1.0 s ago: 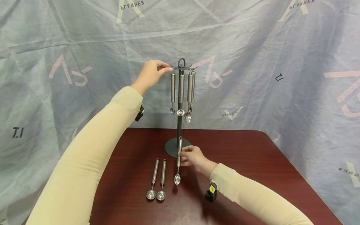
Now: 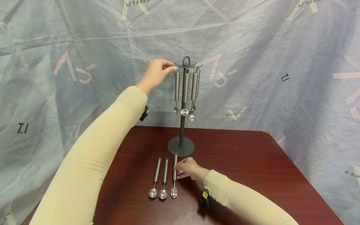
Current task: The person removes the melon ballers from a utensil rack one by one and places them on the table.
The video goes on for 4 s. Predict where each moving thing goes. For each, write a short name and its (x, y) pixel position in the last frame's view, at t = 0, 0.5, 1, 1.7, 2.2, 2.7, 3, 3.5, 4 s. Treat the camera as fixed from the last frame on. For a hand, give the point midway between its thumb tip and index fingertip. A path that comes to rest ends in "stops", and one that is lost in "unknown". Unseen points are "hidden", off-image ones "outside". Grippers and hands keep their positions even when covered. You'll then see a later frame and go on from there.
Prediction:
right hand: (177, 167) (176, 171) (175, 171) (178, 167) (184, 155) (191, 139) (197, 126) (203, 104) (203, 88)

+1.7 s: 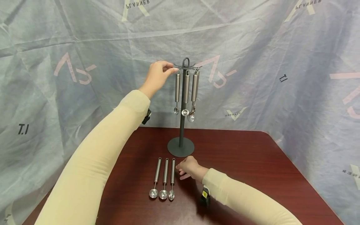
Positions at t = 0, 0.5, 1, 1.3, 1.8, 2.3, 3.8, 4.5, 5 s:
steel melon baller with narrow oval bowl: (197, 91) (197, 91) (197, 91) (197, 91) (197, 91) (197, 91) (201, 90) (205, 96) (206, 100)
right hand: (178, 168) (184, 155) (191, 139) (197, 126) (203, 105) (203, 88) (203, 86) (207, 92) (208, 96)

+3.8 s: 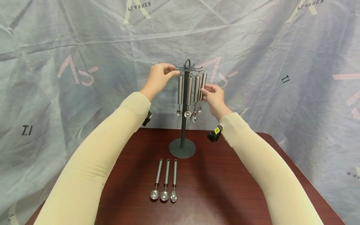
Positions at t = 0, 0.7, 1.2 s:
steel melon baller with narrow oval bowl: (202, 92) (206, 97) (208, 101)
right hand: (204, 87) (208, 93) (209, 97)

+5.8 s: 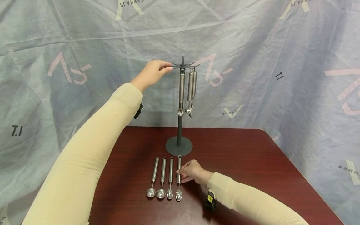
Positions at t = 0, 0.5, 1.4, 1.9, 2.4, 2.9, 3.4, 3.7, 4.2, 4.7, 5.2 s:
large steel scoop: (193, 92) (193, 92) (193, 92) (193, 92) (193, 92) (193, 92) (193, 92) (193, 92) (194, 92) (196, 93) (203, 94)
right hand: (180, 172) (179, 173) (180, 172) (184, 164) (191, 139) (200, 119) (202, 101) (202, 91) (197, 85) (198, 85) (204, 87)

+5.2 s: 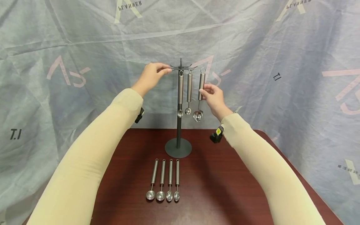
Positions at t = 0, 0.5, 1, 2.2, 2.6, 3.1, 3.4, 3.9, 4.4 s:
large steel scoop: (201, 95) (200, 102) (199, 114) (191, 156) (189, 169) (188, 181) (186, 184) stops
right hand: (202, 88) (202, 94) (201, 106) (193, 145) (191, 158) (189, 170) (188, 173) stops

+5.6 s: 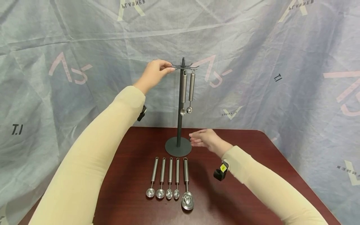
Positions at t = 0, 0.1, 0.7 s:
right hand: (193, 135) (193, 129) (200, 98)

